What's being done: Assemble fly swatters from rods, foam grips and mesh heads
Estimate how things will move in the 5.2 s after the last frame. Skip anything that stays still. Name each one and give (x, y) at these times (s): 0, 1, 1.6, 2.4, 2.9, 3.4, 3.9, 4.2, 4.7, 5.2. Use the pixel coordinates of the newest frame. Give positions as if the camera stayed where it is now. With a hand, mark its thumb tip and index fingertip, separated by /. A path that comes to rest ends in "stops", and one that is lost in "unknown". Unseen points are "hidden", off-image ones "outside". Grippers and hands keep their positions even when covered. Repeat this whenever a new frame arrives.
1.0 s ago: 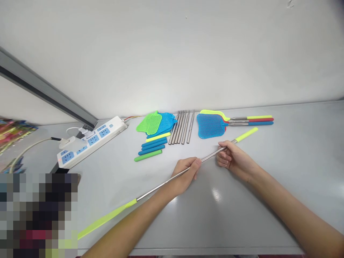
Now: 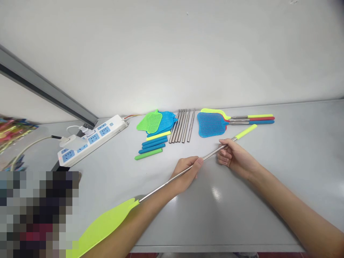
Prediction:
neon yellow fly swatter with metal rod: (168, 182) (168, 182) (166, 184) (167, 187) (166, 189) (165, 185) (164, 180) (164, 180) (164, 180) (166, 188)
left hand: (201, 159)/(197, 177) (201, 158)/(197, 176) (200, 157)/(201, 167) (201, 159)/(204, 170) (199, 161)/(199, 177) (199, 161)/(196, 178) (195, 160)/(193, 175) (194, 160)/(193, 176) (195, 158)/(193, 176) (206, 166)/(207, 186)
right hand: (219, 140)/(230, 152) (218, 140)/(227, 152) (217, 141)/(226, 153) (217, 142)/(223, 156) (217, 144)/(222, 162) (214, 149)/(215, 171) (220, 141)/(225, 154) (226, 135)/(228, 147) (228, 136)/(227, 146) (205, 162)/(218, 181)

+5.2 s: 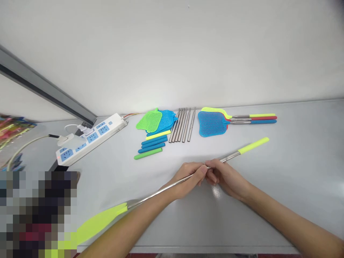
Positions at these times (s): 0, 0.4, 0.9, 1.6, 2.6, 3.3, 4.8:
neon yellow fly swatter with metal rod: (166, 188) (165, 196) (162, 192) (158, 189) (162, 161) (162, 187) (156, 159)
left hand: (207, 166)/(208, 187) (208, 165)/(199, 185) (203, 163)/(192, 182) (200, 164)/(192, 182) (220, 147)/(216, 166) (224, 149)/(229, 166) (215, 142)/(207, 157)
right hand: (205, 162)/(218, 182) (222, 144)/(234, 159) (229, 138)/(243, 152) (230, 139)/(240, 154) (227, 143)/(235, 162) (230, 140)/(238, 154) (240, 133)/(244, 146)

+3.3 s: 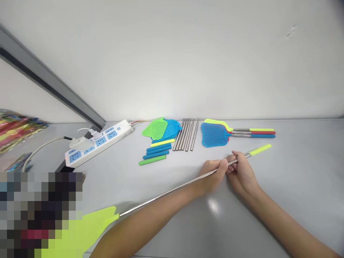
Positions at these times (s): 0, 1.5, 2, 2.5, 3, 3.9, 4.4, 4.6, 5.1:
neon yellow fly swatter with metal rod: (166, 193) (161, 165) (161, 165) (160, 172) (164, 184) (171, 182) (165, 177) (165, 159) (171, 149)
left hand: (226, 160)/(231, 176) (218, 153)/(210, 167) (215, 151)/(214, 170) (214, 152)/(211, 169) (218, 155)/(215, 171) (218, 158)/(212, 172) (216, 158)/(208, 172) (208, 149)/(204, 164) (194, 143)/(201, 151)
right hand: (232, 151)/(240, 165) (242, 145)/(245, 158) (238, 148)/(243, 161) (226, 147)/(237, 163) (233, 145)/(241, 158) (243, 141)/(254, 156) (262, 139)/(265, 151) (260, 144)/(265, 153) (250, 142)/(253, 150)

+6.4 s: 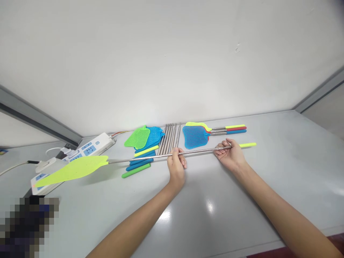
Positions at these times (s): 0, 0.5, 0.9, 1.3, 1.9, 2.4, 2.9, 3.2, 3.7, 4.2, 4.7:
neon yellow fly swatter with metal rod: (150, 158) (151, 166) (148, 177) (148, 173) (148, 171) (148, 169) (150, 175) (150, 172) (151, 169) (151, 162) (145, 170)
left hand: (176, 149)/(183, 154) (187, 151)/(192, 160) (195, 154)/(198, 170) (192, 153)/(196, 169) (191, 151)/(194, 168) (188, 151)/(191, 166) (196, 155)/(197, 172) (196, 156)/(195, 173) (195, 156)/(194, 174) (193, 153)/(193, 169) (194, 153)/(193, 170)
right hand: (225, 139)/(229, 146) (238, 136)/(242, 144) (232, 139)/(239, 148) (231, 139)/(234, 144) (228, 140)/(229, 145) (228, 137)/(229, 143) (230, 143)/(234, 153) (232, 146)/(235, 157) (231, 149)/(231, 161) (228, 149)/(228, 160) (222, 146)/(223, 154)

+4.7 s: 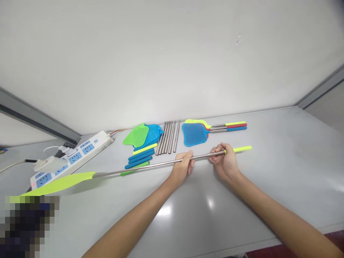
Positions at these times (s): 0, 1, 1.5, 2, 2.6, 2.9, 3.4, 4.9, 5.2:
neon yellow fly swatter with metal rod: (143, 168) (142, 178) (142, 179) (142, 182) (142, 183) stops
left hand: (193, 151)/(192, 167) (196, 152)/(194, 169) (197, 154)/(195, 170) (198, 154)/(195, 170) (199, 155)/(196, 170) stops
right hand: (221, 144)/(222, 151) (224, 140)/(227, 147) stops

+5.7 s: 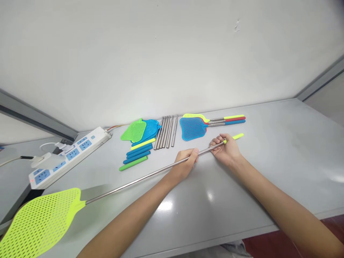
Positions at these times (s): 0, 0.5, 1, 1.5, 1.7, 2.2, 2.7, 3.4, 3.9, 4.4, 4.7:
neon yellow fly swatter with metal rod: (141, 179) (141, 180) (142, 179) (141, 179) (141, 181) (136, 187) (133, 184) (130, 180) (131, 176) (142, 187) (139, 190)
right hand: (219, 135)/(224, 140) (219, 135)/(225, 140) (219, 135)/(224, 140) (219, 135)/(224, 140) (219, 135)/(224, 140) (214, 135)/(216, 139) (212, 136)/(211, 138) (210, 139)/(207, 142) (209, 142)/(204, 145) (212, 136)/(207, 140) (214, 135)/(212, 137)

